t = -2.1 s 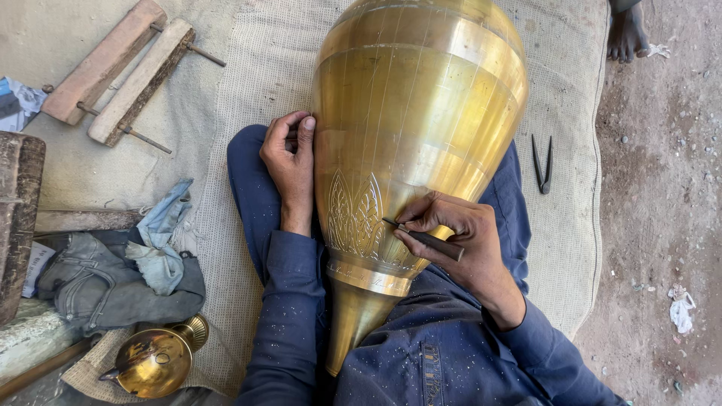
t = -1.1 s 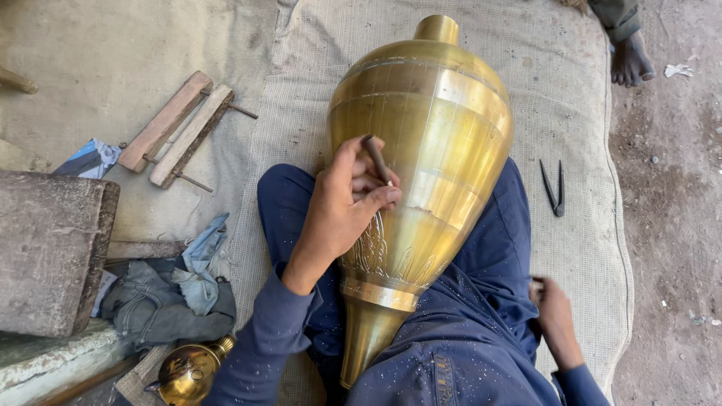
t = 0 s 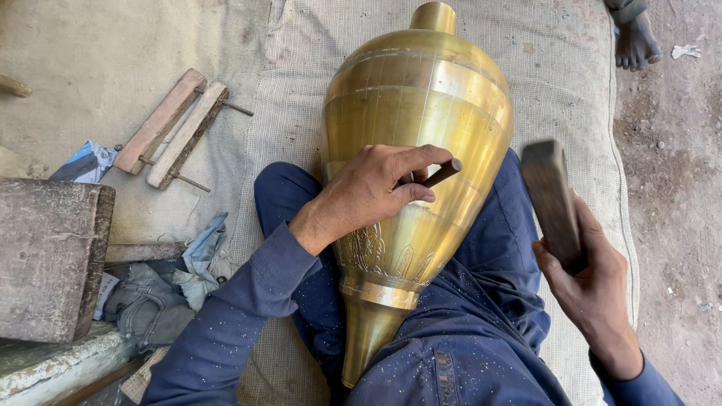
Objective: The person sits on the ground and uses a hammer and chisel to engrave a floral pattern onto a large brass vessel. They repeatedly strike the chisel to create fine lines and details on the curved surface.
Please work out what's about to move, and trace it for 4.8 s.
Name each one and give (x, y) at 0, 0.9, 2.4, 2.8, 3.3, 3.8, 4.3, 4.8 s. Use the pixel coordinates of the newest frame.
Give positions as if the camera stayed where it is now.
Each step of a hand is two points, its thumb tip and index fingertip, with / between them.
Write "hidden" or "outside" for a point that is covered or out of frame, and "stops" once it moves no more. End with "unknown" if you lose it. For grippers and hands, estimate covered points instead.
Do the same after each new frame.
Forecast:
dark wooden mallet bar: (555, 212) (544, 199) (555, 186) (569, 180) (584, 191) (551, 189) (558, 186) (535, 198)
right hand: (540, 248)/(576, 197) (535, 242)/(562, 184) (536, 242)/(552, 184) (540, 238)/(575, 173) (550, 234)/(581, 172) (543, 233)/(573, 173) (532, 245)/(551, 185) (534, 247)/(555, 184)

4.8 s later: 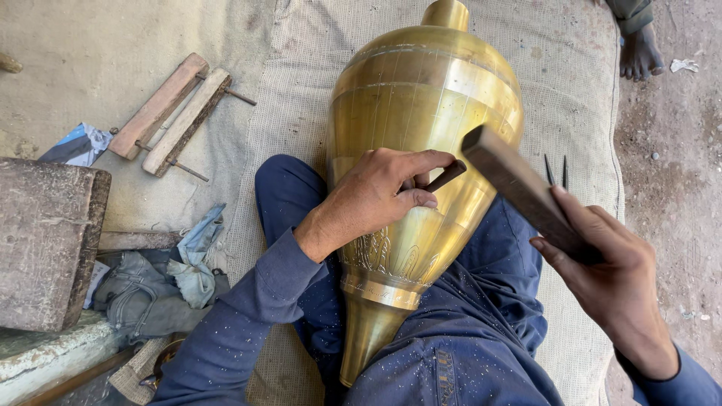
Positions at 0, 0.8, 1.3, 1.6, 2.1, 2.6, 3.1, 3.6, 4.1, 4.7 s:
small metal chisel: (441, 180) (435, 187) (430, 187) (430, 187) (422, 190) (413, 189) (406, 193) (403, 195) (398, 195) (368, 191)
dark wooden mallet bar: (539, 203) (532, 208) (562, 196) (533, 215) (534, 212) (547, 192) (542, 223) (553, 216) (528, 188) (550, 201)
left hand: (439, 203)/(454, 158) (434, 208)/(446, 164) (433, 210)/(444, 163) (431, 210)/(439, 165) (422, 213)/(436, 165) (417, 211)/(424, 167) (410, 212)/(417, 167) (408, 215)/(411, 170) (406, 214)/(405, 170) (386, 199)/(366, 171)
right hand: (536, 252)/(561, 190) (539, 253)/(559, 194) (546, 248)/(577, 185) (535, 257)/(556, 195) (537, 256)/(551, 194) (536, 252)/(545, 180) (524, 247)/(524, 183) (532, 246)/(529, 180) (520, 242)/(515, 174) (527, 226)/(522, 163)

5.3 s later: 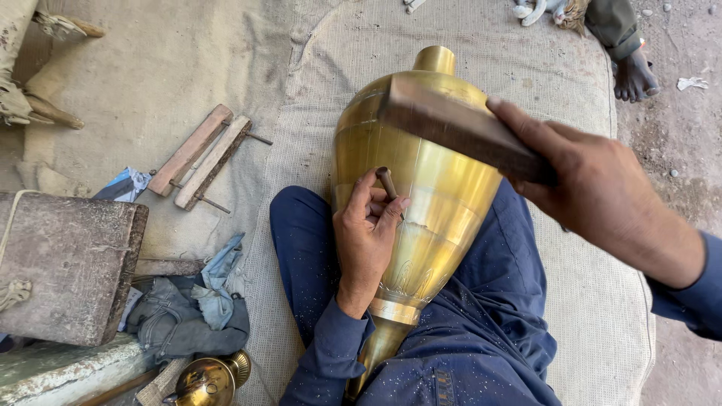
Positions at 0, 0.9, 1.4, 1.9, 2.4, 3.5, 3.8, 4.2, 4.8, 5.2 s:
small metal chisel: (391, 192) (397, 197) (398, 200) (401, 200) (404, 206) (409, 214) (411, 218) (413, 221) (417, 229) (418, 232)
dark wooden mallet bar: (513, 150) (527, 183) (537, 185) (527, 187) (538, 198) (539, 201) (536, 220) (541, 227) (543, 239) (539, 238)
left hand: (406, 198)/(385, 168) (413, 204)/(392, 171) (415, 210)/(393, 173) (415, 210)/(398, 174) (417, 216)/(402, 179) (423, 225)/(407, 189) (423, 230)/(411, 191) (425, 233)/(415, 195) (427, 241)/(420, 201) (428, 246)/(421, 209)
right hand: (500, 186)/(486, 109) (525, 212)/(497, 152) (518, 214)/(497, 151) (524, 228)/(499, 166) (522, 232)/(500, 167) (529, 245)/(514, 169) (532, 253)/(515, 187) (531, 253)/(518, 189) (534, 271)/(521, 205) (531, 283)/(524, 216)

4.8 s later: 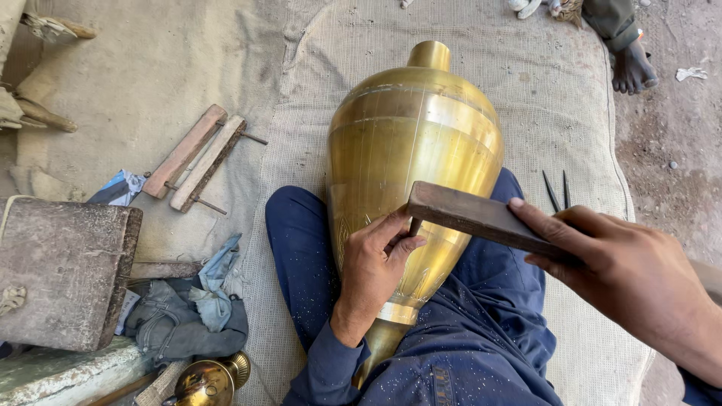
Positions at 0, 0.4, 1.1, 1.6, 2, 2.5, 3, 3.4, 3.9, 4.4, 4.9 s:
small metal chisel: (414, 228) (415, 230) (422, 237) (379, 207) (385, 199) (392, 202) (392, 202) (395, 203) (396, 206) stops
dark wooden mallet bar: (541, 236) (537, 235) (544, 272) (529, 231) (511, 175) (526, 197) (528, 191) (533, 195) (522, 191) (531, 213) (535, 200)
left hand: (425, 240)/(417, 199) (425, 245)/(418, 207) (428, 250)/(429, 215) (394, 212)/(370, 180) (401, 206)/(378, 174) (406, 208)/(389, 177) (406, 212)/(385, 172) (408, 215)/(388, 176) (410, 216)/(390, 180) (411, 220)/(394, 184) (412, 222)/(393, 187)
right hand: (532, 268)/(518, 201) (529, 280)/(522, 213) (544, 306)/(553, 239) (513, 251)/(512, 192) (502, 208)/(493, 137) (512, 220)/(484, 160) (512, 221)/(488, 151) (516, 223)/(498, 160) (519, 240)/(503, 172) (522, 241)/(504, 175) (516, 234)/(503, 164)

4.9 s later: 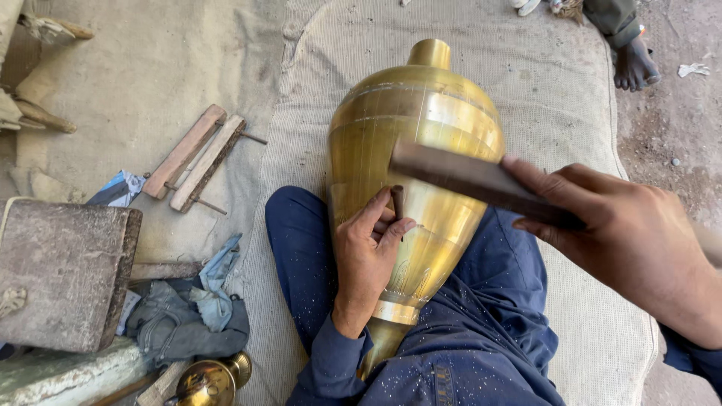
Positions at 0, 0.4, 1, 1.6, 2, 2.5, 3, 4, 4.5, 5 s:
small metal chisel: (398, 209) (399, 209) (400, 213) (403, 217) (405, 221) (407, 227) (410, 234) (412, 202) (423, 206) (425, 206)
dark wooden mallet bar: (537, 198) (538, 202) (538, 210) (539, 224) (538, 214) (539, 237) (545, 245) (499, 258) (553, 206) (529, 216)
left hand: (413, 221)/(394, 186) (412, 222)/(393, 187) (414, 225)/(398, 190) (415, 229)/(401, 192) (416, 232)/(402, 196) (418, 241)/(409, 202) (420, 247)/(413, 208) (414, 223)/(423, 182) (422, 223)/(434, 187) (423, 225)/(436, 186)
right hand: (518, 233)/(504, 162) (516, 236)/(506, 163) (522, 245)/(506, 178) (532, 258)/(516, 193) (528, 266)/(512, 196) (534, 274)/(518, 206) (532, 275)/(535, 204) (492, 299)/(516, 246) (523, 257)/(547, 202) (523, 258)/(548, 202)

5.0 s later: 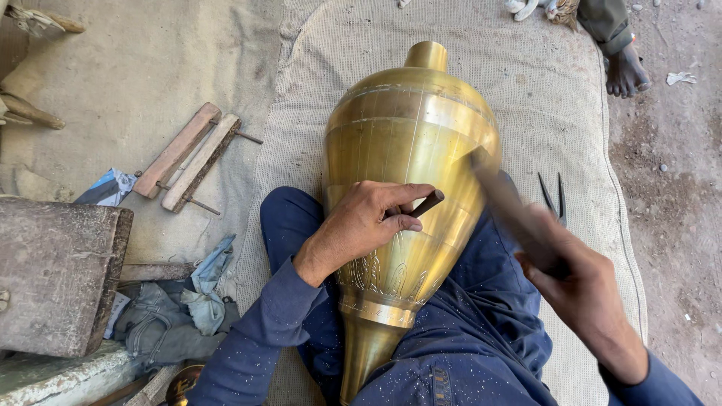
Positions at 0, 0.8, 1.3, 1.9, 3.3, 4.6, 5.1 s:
small metal chisel: (422, 209) (416, 209) (414, 216) (412, 214) (399, 224) (390, 231) (384, 233)
dark wooden mallet bar: (525, 220) (549, 213) (506, 231) (523, 219) (520, 236) (517, 237) (519, 213)
left hand: (420, 227)/(433, 188) (418, 229)/(427, 187) (418, 233)/(428, 196) (416, 235)/(423, 193) (405, 242)/(407, 202) (399, 248)/(397, 207) (396, 249)/(389, 212)
right hand: (518, 261)/(544, 206) (515, 266)/(534, 208) (522, 273)/(538, 213) (518, 268)/(538, 208) (522, 274)/(528, 210) (525, 276)/(511, 208) (523, 269)/(510, 200)

